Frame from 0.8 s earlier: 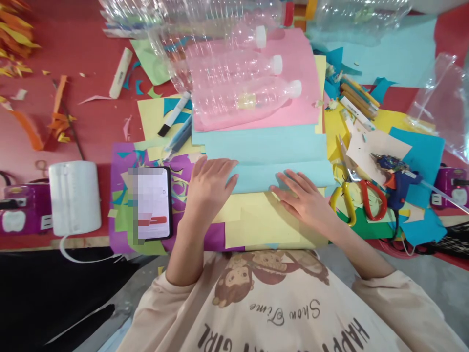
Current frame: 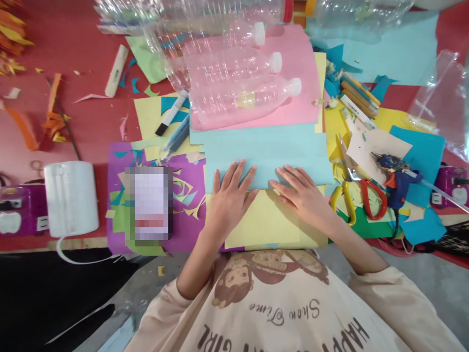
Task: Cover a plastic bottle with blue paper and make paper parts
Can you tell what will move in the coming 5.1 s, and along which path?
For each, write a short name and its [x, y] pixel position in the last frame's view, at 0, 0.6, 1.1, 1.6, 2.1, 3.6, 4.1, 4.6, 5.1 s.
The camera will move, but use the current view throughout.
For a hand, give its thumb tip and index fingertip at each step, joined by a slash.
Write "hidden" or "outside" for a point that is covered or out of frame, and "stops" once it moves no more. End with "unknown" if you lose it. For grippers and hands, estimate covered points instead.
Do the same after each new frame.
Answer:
left hand: [256, 189]/[254, 167] [253, 187]/[255, 167] [255, 187]/[255, 166] [255, 187]/[254, 165] [256, 188]/[265, 180] [221, 208]/[225, 194] [222, 208]/[225, 194] [220, 209]/[224, 194] [212, 210]/[215, 193]
right hand: [282, 194]/[269, 184] [281, 193]/[270, 183] [275, 199]/[263, 189] [302, 199]/[294, 189] [310, 198]/[306, 187] unknown

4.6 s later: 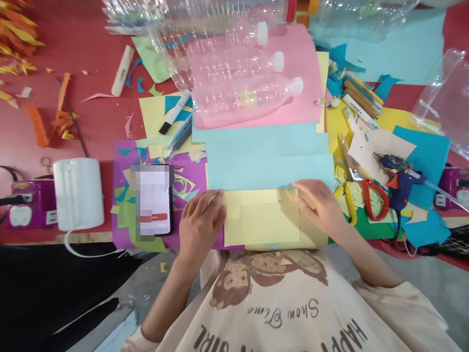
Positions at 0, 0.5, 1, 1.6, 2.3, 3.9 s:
light blue paper sheet: [267, 159] [266, 159] [258, 171] [280, 152] [297, 124] [244, 106]
left hand: [221, 207]/[225, 193] [213, 208]/[216, 191] [248, 209]/[261, 195] [259, 178]/[263, 171] [275, 167]/[286, 143] [231, 150]/[230, 148]

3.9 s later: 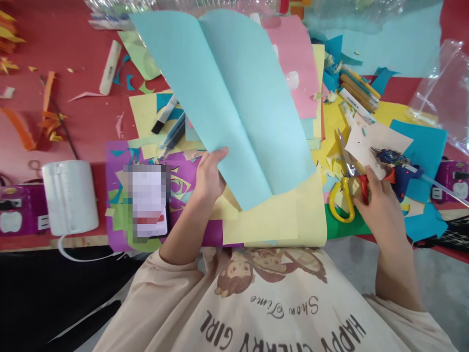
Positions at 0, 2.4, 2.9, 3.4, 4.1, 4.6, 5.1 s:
light blue paper sheet: [238, 103] [209, 95] [209, 95] [207, 92] [203, 89] [215, 93] [223, 98]
scissors with yellow and red handles: [350, 178] hidden hidden hidden [316, 208] [315, 208] [309, 206]
left hand: [226, 148]/[225, 147] [191, 138]/[200, 129] [195, 137]/[204, 128] [197, 141]/[205, 133] [206, 145]/[207, 133] [208, 145]/[212, 137] [221, 155]/[223, 139]

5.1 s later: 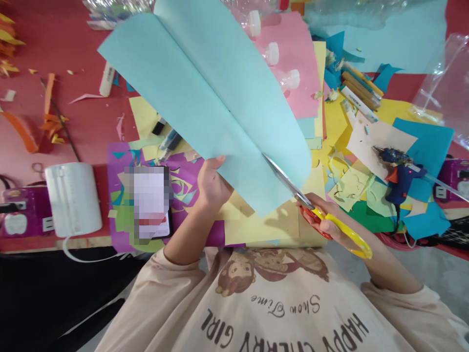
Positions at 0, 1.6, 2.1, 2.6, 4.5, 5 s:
light blue paper sheet: [224, 98] [251, 122] [249, 120] [248, 120] [265, 135] [264, 137]
left hand: [221, 155]/[224, 140] [237, 162]/[242, 158] [240, 166]/[246, 158] [238, 166]/[243, 155] [235, 161]/[241, 152] [224, 154]/[230, 144]

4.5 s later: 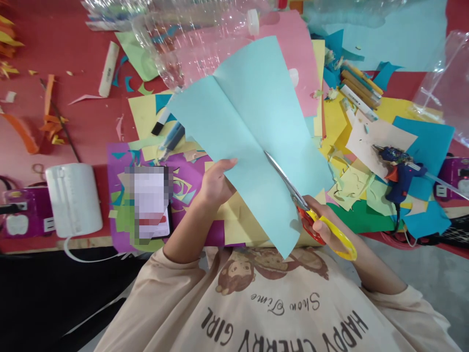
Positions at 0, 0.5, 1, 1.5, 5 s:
light blue paper sheet: [264, 135] [263, 137] [267, 144] [269, 144] [280, 150]
scissors with yellow and red handles: [306, 208] [306, 211] [314, 214] hidden [303, 203]
left hand: [235, 161]/[241, 152] [223, 154]/[230, 143] [223, 149]/[230, 146] [232, 156]/[238, 150] [241, 164]/[247, 161]
right hand: [313, 223]/[297, 215] [307, 224]/[296, 214] [325, 235]/[303, 221] unknown

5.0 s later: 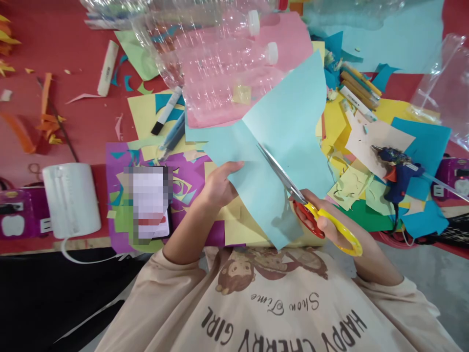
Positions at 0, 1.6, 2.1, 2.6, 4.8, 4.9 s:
light blue paper sheet: [280, 150] [286, 159] [282, 159] [293, 167] [297, 162] [297, 162]
scissors with yellow and red handles: [303, 202] [309, 204] [308, 204] [302, 198] [298, 190] [298, 190]
left hand: [242, 164]/[248, 161] [244, 154]/[241, 150] [240, 153]/[234, 144] [251, 161]/[250, 159] [259, 167]/[257, 162] [259, 167]/[257, 163]
right hand: [310, 220]/[300, 214] [319, 225]/[305, 217] [308, 221]/[301, 212] [308, 210]/[292, 204] [305, 202]/[284, 191] [305, 203]/[286, 191]

